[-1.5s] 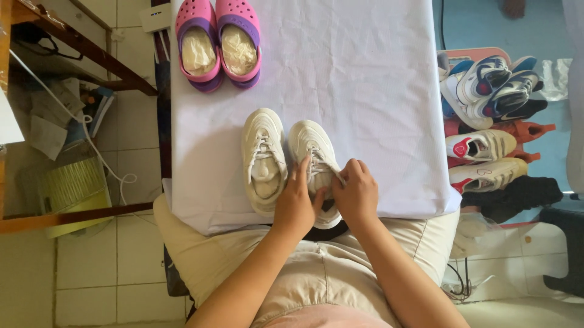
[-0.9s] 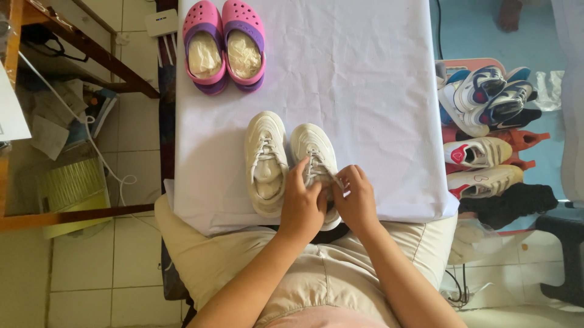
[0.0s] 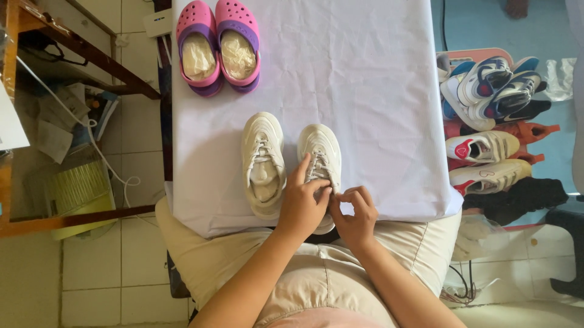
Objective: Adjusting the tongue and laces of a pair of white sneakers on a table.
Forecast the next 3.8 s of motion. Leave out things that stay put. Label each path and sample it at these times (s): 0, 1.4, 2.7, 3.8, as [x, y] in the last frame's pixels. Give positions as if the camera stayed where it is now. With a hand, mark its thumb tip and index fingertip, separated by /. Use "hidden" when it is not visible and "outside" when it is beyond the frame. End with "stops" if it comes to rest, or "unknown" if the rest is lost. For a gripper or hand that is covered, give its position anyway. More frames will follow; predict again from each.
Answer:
white sneaker: [318, 171] [329, 159] [335, 163] [344, 160]
left hand: [329, 189]/[328, 183] [324, 187]/[307, 160] [312, 192]/[310, 191] [322, 187]/[322, 191]
right hand: [336, 194]/[340, 201] [339, 192]/[349, 171] [346, 188]/[362, 183] [345, 189]/[364, 185]

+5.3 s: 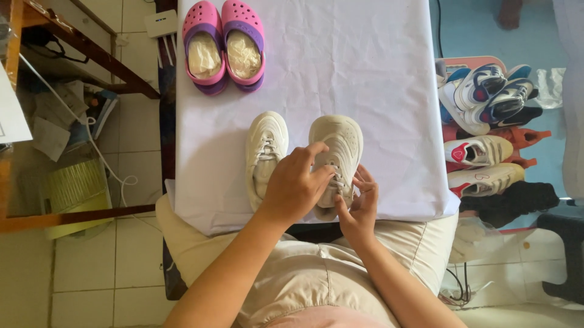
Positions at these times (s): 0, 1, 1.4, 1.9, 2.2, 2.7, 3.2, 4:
left hand: [329, 169]/[327, 169] [328, 169]/[312, 124] [335, 196]/[303, 139] [339, 199]/[302, 144] [336, 197]/[300, 143] [336, 196]/[308, 145] [338, 194]/[329, 181] [337, 194]/[332, 195]

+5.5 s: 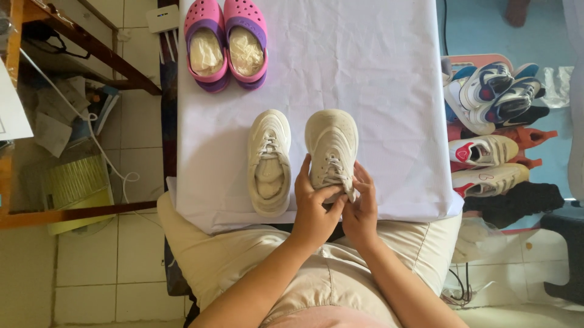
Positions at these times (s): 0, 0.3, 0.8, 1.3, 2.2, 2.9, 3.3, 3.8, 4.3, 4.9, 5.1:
white sneaker: [332, 161] [334, 158] [324, 151] [323, 163] stops
left hand: [347, 198]/[344, 188] [342, 189]/[341, 182] [333, 184]/[337, 174] [331, 186]/[335, 175] [338, 171]/[335, 168] [334, 181]/[343, 176] [335, 185]/[342, 177] [342, 177]/[339, 173] [343, 177]/[338, 172] [340, 174]/[334, 172] [336, 176]/[335, 171]
right hand: [349, 195]/[352, 185] [346, 195]/[352, 184] [342, 183]/[350, 175] [342, 180]/[349, 171] [348, 178]/[351, 178] [349, 176]/[352, 176] [349, 177]/[352, 176] [348, 179]/[349, 177] stops

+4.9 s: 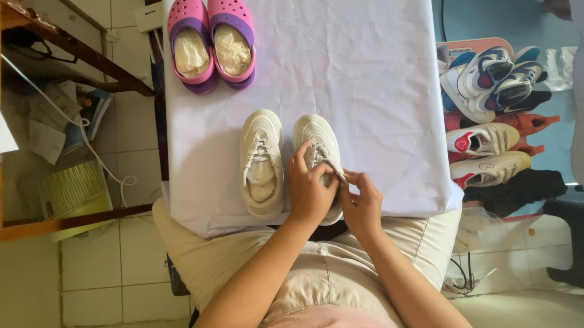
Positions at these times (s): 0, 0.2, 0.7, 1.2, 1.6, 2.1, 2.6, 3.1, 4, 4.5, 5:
white sneaker: [318, 164] [319, 163] [318, 163] [319, 165] [327, 154] [330, 157] [328, 158] [327, 158] [322, 159] stops
left hand: [335, 175]/[329, 174] [331, 178]/[330, 172] [335, 175]/[328, 170] [330, 175]/[327, 170] [335, 181]/[336, 177] [341, 188]/[336, 182] [339, 189]/[335, 184] [339, 190]/[338, 185] [331, 191]/[320, 187] [328, 190]/[327, 189] [333, 187]/[337, 196]
right hand: [343, 183]/[345, 182] [341, 182]/[344, 180] [340, 182]/[343, 180] [338, 190]/[350, 172] [350, 186]/[350, 184] [351, 188]/[348, 190] [346, 188]/[342, 189] [346, 189]/[340, 189] [341, 192]/[337, 193] stops

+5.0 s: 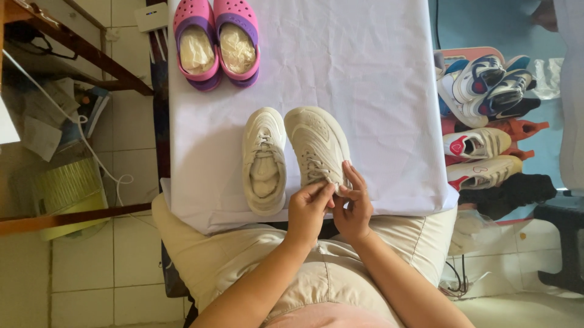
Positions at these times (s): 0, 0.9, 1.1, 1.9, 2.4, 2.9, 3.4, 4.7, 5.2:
white sneaker: [319, 156] [318, 155] [322, 155] [325, 153] [330, 153] [332, 151] [326, 152] [328, 156] [333, 153]
left hand: [332, 183]/[337, 192] [332, 186]/[326, 177] [337, 188]/[330, 178] [341, 188]/[341, 184] [350, 194]/[346, 177] [356, 207]/[349, 175] [338, 186]/[341, 179] [341, 191]/[337, 189] [349, 198]/[348, 183]
right hand: [339, 189]/[339, 191] [338, 188]/[337, 190] [342, 188]/[340, 190] [341, 189]/[340, 195] [346, 188]/[346, 194] [353, 184]/[356, 189] [348, 187]/[348, 193] [331, 193]/[356, 173] [337, 190]/[355, 183]

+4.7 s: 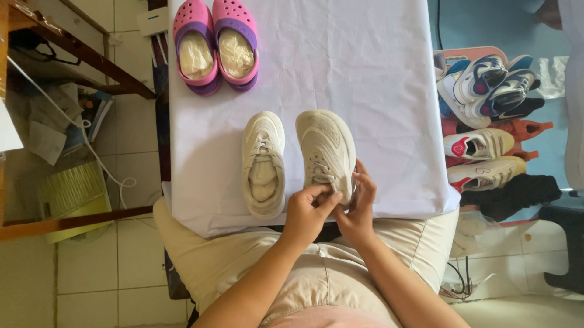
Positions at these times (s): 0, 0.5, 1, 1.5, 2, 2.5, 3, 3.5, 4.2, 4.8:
left hand: [340, 195]/[336, 192] [348, 201]/[348, 187] [329, 187]/[338, 189] [330, 190]/[335, 184] [331, 190]/[333, 186] [324, 187]/[321, 194] [332, 182]/[331, 187] [330, 188]/[325, 189] [338, 188]/[342, 190] [329, 183]/[332, 188]
right hand: [330, 196]/[355, 177] [336, 193]/[354, 187] [336, 193]/[346, 185] [334, 188]/[342, 179] [331, 188]/[339, 179] [326, 191]/[330, 180] [328, 190]/[333, 179] [329, 192]/[333, 179] [336, 189]/[342, 179] [336, 190]/[341, 181]

